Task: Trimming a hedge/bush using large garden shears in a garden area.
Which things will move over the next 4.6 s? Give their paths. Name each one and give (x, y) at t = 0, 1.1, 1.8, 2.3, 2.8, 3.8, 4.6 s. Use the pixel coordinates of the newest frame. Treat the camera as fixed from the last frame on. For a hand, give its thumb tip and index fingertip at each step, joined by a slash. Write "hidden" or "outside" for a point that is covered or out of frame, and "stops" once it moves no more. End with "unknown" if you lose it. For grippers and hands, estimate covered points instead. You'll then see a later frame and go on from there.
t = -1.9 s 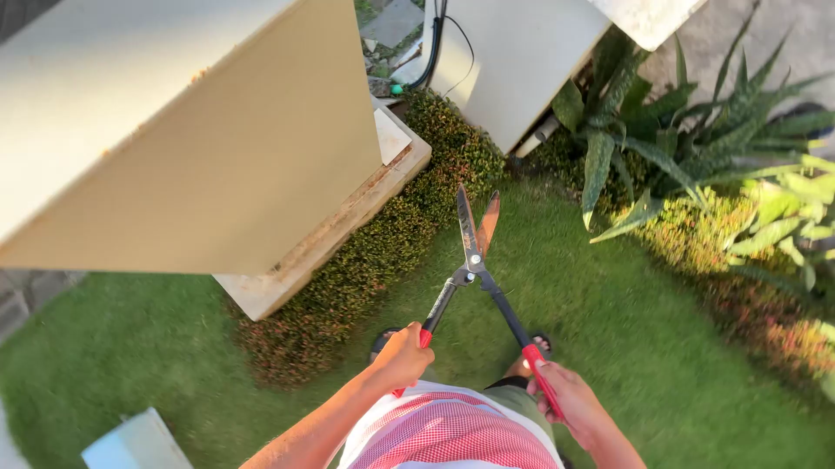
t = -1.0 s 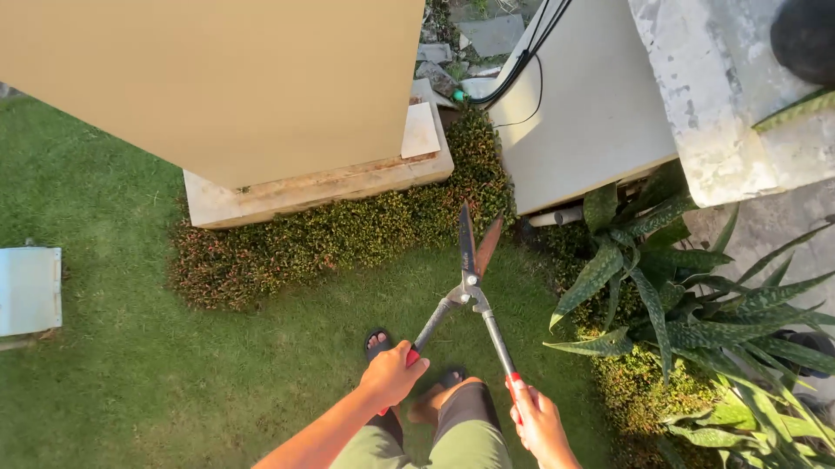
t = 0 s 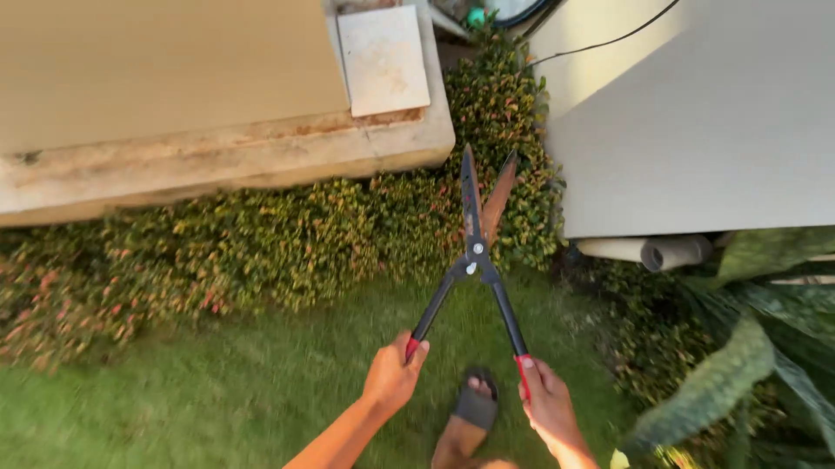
red-handled garden shears: (478, 250) (501, 208) (509, 176) (520, 158) (519, 153) (514, 98) (517, 106)
left hand: (425, 336)/(411, 346) (460, 291)/(448, 296) (481, 262)/(469, 268) (477, 237)/(470, 240) (486, 237)/(479, 238) (490, 170)/(487, 184) (491, 178)/(482, 196)
right hand: (527, 361)/(514, 361) (533, 306)/(524, 305) (528, 274)/(519, 275) (564, 249)/(554, 259) (559, 246)/(549, 251) (577, 147)/(578, 165) (582, 155)/(586, 176)

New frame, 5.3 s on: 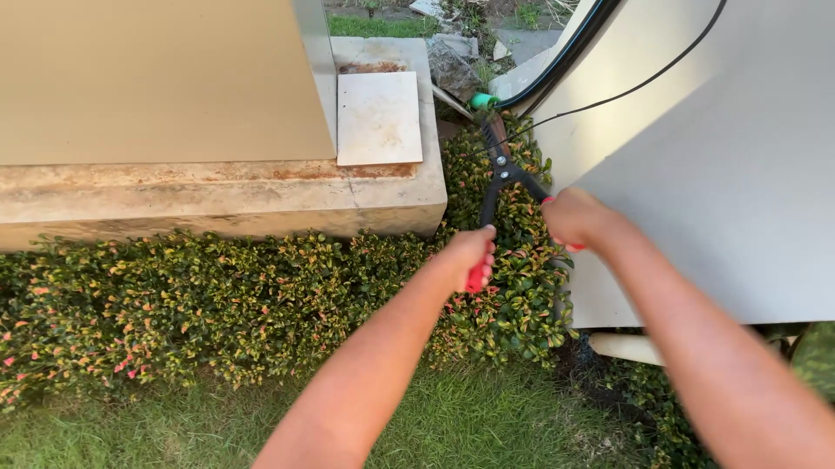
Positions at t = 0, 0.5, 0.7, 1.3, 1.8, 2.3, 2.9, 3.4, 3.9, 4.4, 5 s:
red-handled garden shears: (501, 163) (492, 230) (504, 303) (516, 320) (518, 278) (519, 263) (533, 251) (514, 386) (522, 355) (522, 352) (488, 325)
left hand: (490, 231)/(488, 252) (448, 346)/(437, 356) (444, 422)/(430, 430) (451, 418)/(436, 425) (457, 368)/(442, 376) (458, 360)/(448, 359) (490, 345)/(477, 352) outside outside (446, 448)/(431, 447) (424, 429)/(406, 435)
right hand: (544, 205)/(558, 234) (546, 357)/(540, 367) (537, 462)/(530, 440) (546, 465)/(536, 443) (558, 411)/(547, 396) (572, 400)/(559, 389) (546, 371)/(535, 367) outside outside outside outside/(526, 448)

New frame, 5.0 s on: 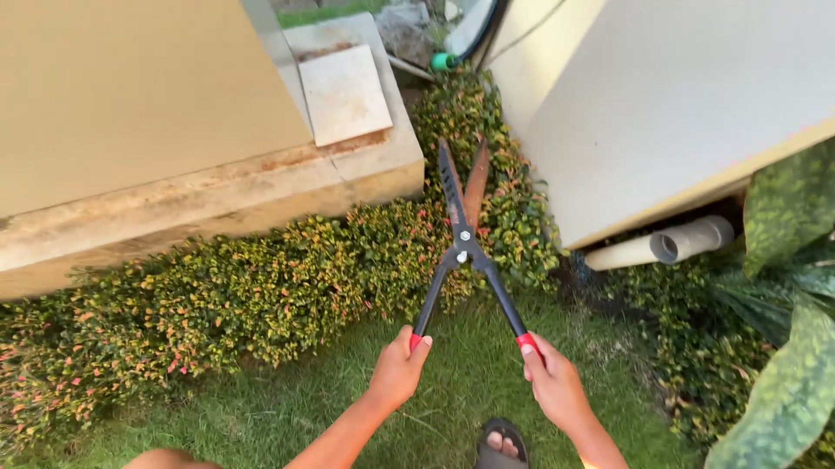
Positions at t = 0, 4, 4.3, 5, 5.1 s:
red-handled garden shears: (465, 237) (352, 310) (308, 307) (400, 297) (404, 296)
left hand: (429, 335)/(415, 346) outside/(67, 463) (76, 338)/(86, 323) (301, 281)/(284, 273) (307, 288)/(291, 281)

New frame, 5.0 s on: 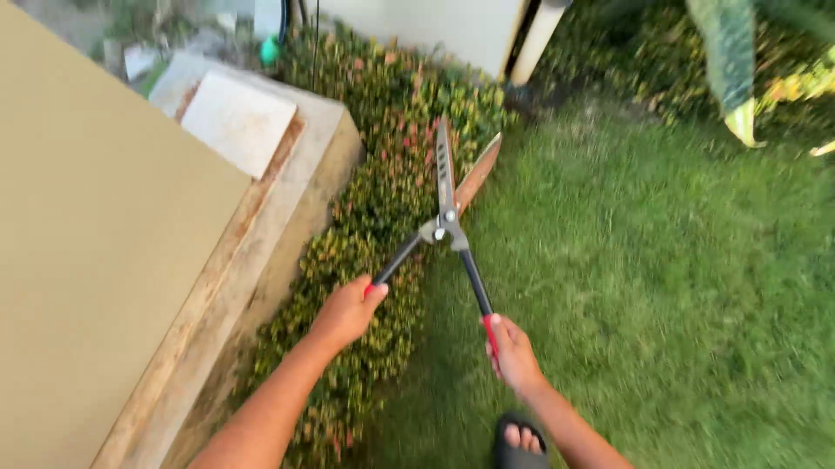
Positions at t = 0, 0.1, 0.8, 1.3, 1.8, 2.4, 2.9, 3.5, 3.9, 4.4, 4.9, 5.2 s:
red-handled garden shears: (450, 218) (452, 214) (501, 172) (499, 153) (493, 147) (492, 145) (485, 141) (478, 142) (464, 133) (458, 125) (429, 113) (424, 106)
left hand: (384, 286)/(366, 298) (392, 286)/(376, 299) (459, 248)/(440, 251) (477, 239)/(460, 241) (462, 224)/(446, 237) (488, 236)/(482, 252) (457, 230)/(450, 244) (466, 240)/(460, 253) (436, 228)/(431, 244) (447, 225)/(442, 239) (414, 206)/(408, 223) (427, 199)/(424, 213)
right hand: (495, 318)/(480, 322) (491, 316)/(476, 322) (530, 275)/(504, 280) (513, 256)/(486, 264) (550, 234)/(528, 245) (581, 214)/(567, 228) (556, 227)/(542, 237) (543, 233)/(530, 245) (536, 221)/(526, 233) (526, 213)/(517, 227) (508, 182)/(505, 200) (488, 181)/(489, 201)

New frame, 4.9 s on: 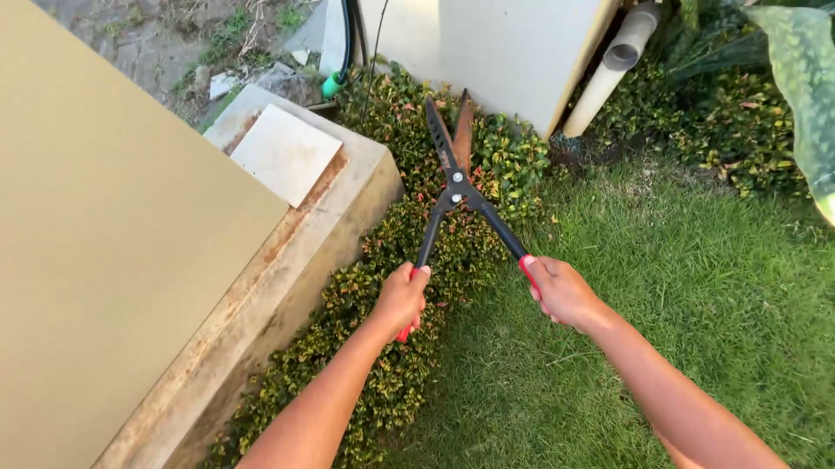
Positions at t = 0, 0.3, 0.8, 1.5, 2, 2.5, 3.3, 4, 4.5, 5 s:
red-handled garden shears: (457, 180) (453, 173) (449, 249) (463, 243) (456, 234) (461, 265) (437, 311) (413, 310) (666, 371) outside
left hand: (429, 267)/(421, 282) (443, 261)/(438, 275) (405, 356)/(400, 366) (409, 336)/(403, 347) (409, 335)/(404, 346) (429, 364)/(424, 373) (381, 404)/(375, 418) (378, 429)/(374, 439) outside outside
right hand: (527, 259)/(522, 275) (507, 254)/(505, 273) (532, 354)/(527, 357) (526, 352)/(517, 357) (507, 357)/(499, 359) (491, 379)/(483, 384) (506, 415)/(497, 413) (493, 434)/(485, 432) outside unknown

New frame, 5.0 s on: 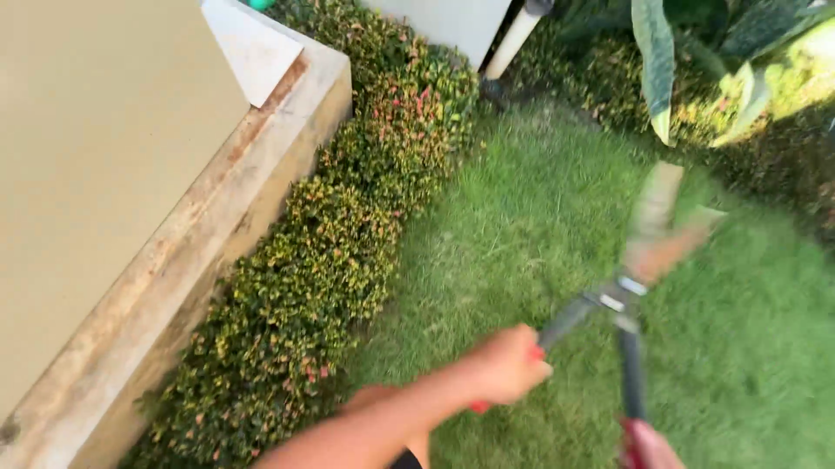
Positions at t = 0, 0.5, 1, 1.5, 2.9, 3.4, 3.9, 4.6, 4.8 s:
red-handled garden shears: (629, 287) (408, 263) (435, 247) (454, 248) hidden hidden outside outside outside
left hand: (548, 363)/(531, 357) (377, 359)/(360, 354) (398, 325)/(384, 323) (397, 354)/(382, 340) unknown

